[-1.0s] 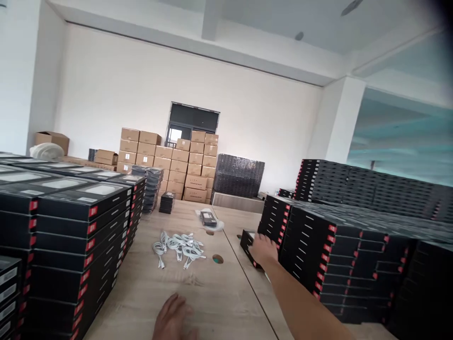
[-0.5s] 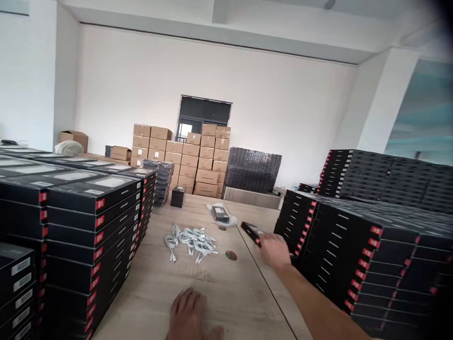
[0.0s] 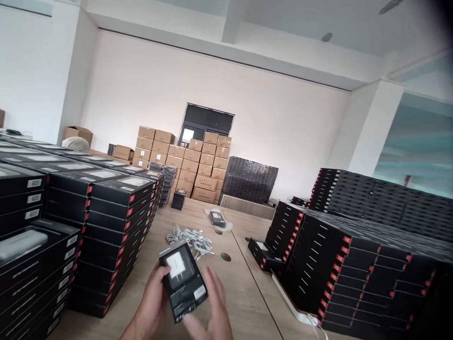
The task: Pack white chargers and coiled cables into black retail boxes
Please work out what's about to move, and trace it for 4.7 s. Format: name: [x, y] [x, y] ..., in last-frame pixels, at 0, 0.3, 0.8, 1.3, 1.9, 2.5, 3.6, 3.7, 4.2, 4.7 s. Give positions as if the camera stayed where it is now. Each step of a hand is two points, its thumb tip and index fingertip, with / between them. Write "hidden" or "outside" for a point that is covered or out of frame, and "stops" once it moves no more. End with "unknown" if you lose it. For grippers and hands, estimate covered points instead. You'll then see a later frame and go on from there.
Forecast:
black retail box with window: [183, 280] [192, 283] [182, 301] [188, 311] [181, 299] [134, 311] stops
clear tray with white charger: [178, 271] [187, 276] hidden hidden hidden [196, 332] outside stops
coiled white cable: hidden hidden hidden hidden hidden hidden [190, 273] [195, 275] [211, 303] [209, 302]
left hand: [170, 266]/[174, 261] [192, 276]/[178, 249] [188, 324]/[208, 279] outside/[213, 291] [187, 314]/[202, 267] [184, 302]/[188, 273] [188, 266]/[194, 275] [193, 271]/[197, 279] [213, 303]/[212, 310] [211, 301]/[211, 302]
right hand: [186, 312]/[197, 276] [188, 312]/[196, 280] [207, 307]/[204, 280] [217, 311]/[209, 293] [214, 291]/[214, 297] [208, 296]/[206, 308] [198, 286]/[191, 283] [208, 286]/[204, 279] [227, 284]/[226, 286] [225, 284]/[228, 280]

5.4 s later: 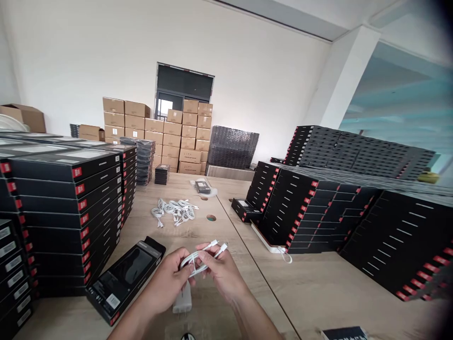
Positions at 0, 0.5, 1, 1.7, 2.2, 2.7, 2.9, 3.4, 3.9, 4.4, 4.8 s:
clear tray with white charger: [184, 312] [184, 312] [184, 312] [184, 312] [184, 312] [184, 312] [186, 312] [204, 304] [188, 246] [185, 244] [182, 242]
coiled white cable: [198, 260] [192, 261] [191, 253] [193, 254] [188, 252] [219, 269] [226, 266] [235, 254] [219, 254] [199, 257] [192, 256]
left hand: [199, 261]/[196, 270] [190, 251]/[193, 265] [189, 248]/[188, 261] [191, 246]/[191, 261] [187, 244]/[193, 254] [191, 257]/[180, 276] [177, 321]/[165, 307] [194, 307]/[192, 302] [194, 259]/[183, 246] [194, 252]/[187, 245] [187, 247]/[185, 241]
right hand: [198, 251]/[196, 248] [206, 245]/[208, 229] [202, 248]/[197, 253] [195, 245]/[198, 255] [200, 241]/[205, 242] [230, 230]/[222, 247] [238, 229]/[231, 246] [243, 228]/[239, 241] [228, 234]/[223, 238] [209, 239]/[201, 234] [205, 244]/[198, 236]

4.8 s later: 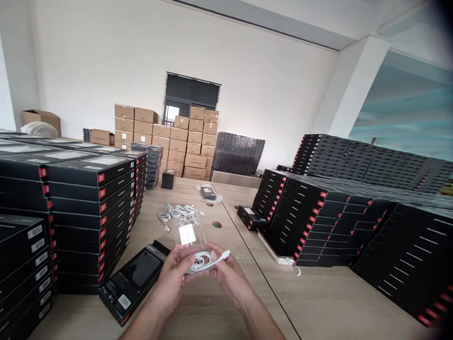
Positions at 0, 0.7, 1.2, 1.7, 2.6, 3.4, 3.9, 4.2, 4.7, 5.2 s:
clear tray with white charger: [191, 247] [191, 251] [188, 252] [182, 246] [190, 254] [193, 266] [193, 268] [186, 264] stops
coiled white cable: [200, 262] [198, 269] [192, 269] [190, 260] [197, 273] [195, 284] [195, 286] [186, 285] [186, 281] [187, 279]
left hand: [196, 253]/[194, 247] [198, 257]/[193, 253] [192, 259]/[194, 245] [185, 251]/[183, 232] [197, 264]/[194, 237] [195, 274]/[200, 247] [194, 277]/[200, 249] [186, 272]/[192, 247] [183, 271]/[189, 245] [181, 270]/[190, 242]
right hand: [213, 251]/[206, 243] [201, 259]/[197, 255] [198, 257]/[192, 252] [207, 249]/[206, 245] [206, 248]/[208, 243] [203, 254]/[200, 245] [203, 253]/[199, 246] [198, 270]/[193, 247] [198, 270]/[193, 240] [197, 269]/[195, 242]

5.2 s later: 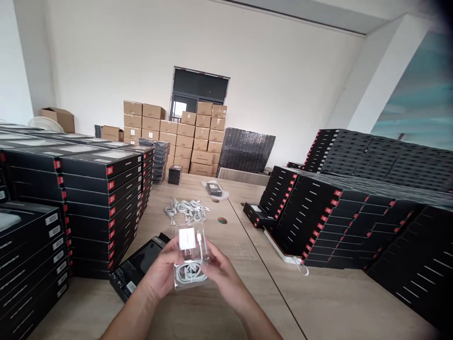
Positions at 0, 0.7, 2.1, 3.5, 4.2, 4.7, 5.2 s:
black retail box with window: [138, 268] [138, 268] [181, 259] [214, 263] [217, 272] [216, 268] [228, 270]
clear tray with white charger: [189, 254] [194, 266] [208, 243] [208, 266] [209, 272] [209, 266] [220, 259]
coiled white cable: [191, 271] [192, 284] [202, 255] [218, 269] [219, 274] [220, 267] [231, 263]
left hand: [185, 262]/[195, 236] [190, 271]/[202, 249] [189, 267]/[196, 228] [202, 257]/[200, 233] [198, 252]/[204, 247] [200, 255]/[200, 232] [209, 262]/[208, 239]
right hand: [201, 263]/[200, 236] [212, 252]/[210, 234] [236, 239]/[227, 227] [235, 240]/[234, 238] [224, 252]/[220, 247] [227, 248]/[220, 241] [241, 238]/[235, 233]

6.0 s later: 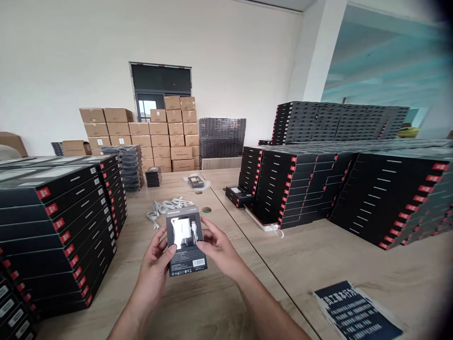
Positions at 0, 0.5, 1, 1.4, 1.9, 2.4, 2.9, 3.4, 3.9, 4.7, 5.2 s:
black retail box with window: [186, 243] [187, 242] [180, 240] [177, 240] [172, 256] [174, 243] [156, 264] [159, 256] [146, 270] [123, 289] [123, 289]
clear tray with white charger: [185, 235] [185, 233] [180, 234] [177, 232] [171, 244] hidden hidden hidden [213, 224] [176, 245] [174, 246]
coiled white cable: [195, 232] [195, 231] [190, 230] [186, 234] [182, 246] hidden hidden hidden [201, 230] [180, 261] [179, 264]
left hand: [175, 242]/[169, 225] [176, 243]/[169, 224] [173, 242]/[165, 224] [183, 256]/[169, 227] [173, 272]/[160, 241] [182, 255]/[172, 219] [166, 280]/[187, 237] [169, 264]/[177, 227] [163, 274]/[160, 235] [180, 244]/[178, 227] [181, 244]/[178, 229]
right hand: [198, 242]/[199, 215] [197, 242]/[198, 216] [192, 244]/[196, 217] [187, 250]/[190, 221] [183, 261]/[177, 248] [189, 244]/[181, 235] [190, 262]/[178, 248] [193, 244]/[184, 246] [229, 214]/[231, 218] [191, 239]/[186, 228] [190, 240]/[185, 230]

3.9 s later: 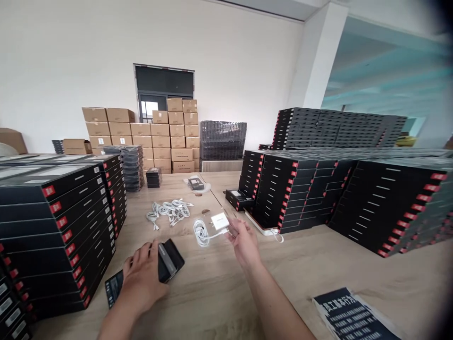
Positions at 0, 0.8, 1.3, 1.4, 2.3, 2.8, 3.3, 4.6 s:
black retail box with window: [145, 272] [124, 291] [124, 291] [124, 291] [124, 291] [124, 291] [124, 291] [143, 288]
clear tray with white charger: [213, 227] [176, 247] [175, 249] [175, 247] [169, 247] [168, 247] [174, 252] [197, 262]
coiled white cable: [202, 233] [180, 264] [179, 266] [180, 264] [175, 262] [174, 264] [178, 268] [195, 280]
left hand: [162, 276]/[160, 237] [181, 246]/[179, 230] [182, 246]/[179, 231] [183, 247]/[179, 233] [177, 246]/[174, 234] [174, 248]/[173, 237] [181, 251]/[178, 231] [158, 273]/[148, 251]
right hand: [229, 218]/[231, 221] [191, 242]/[187, 231] [190, 242]/[185, 232] [190, 242]/[185, 233] [189, 244]/[183, 232] [188, 244]/[182, 234] [189, 243]/[182, 234] [210, 230]/[206, 226]

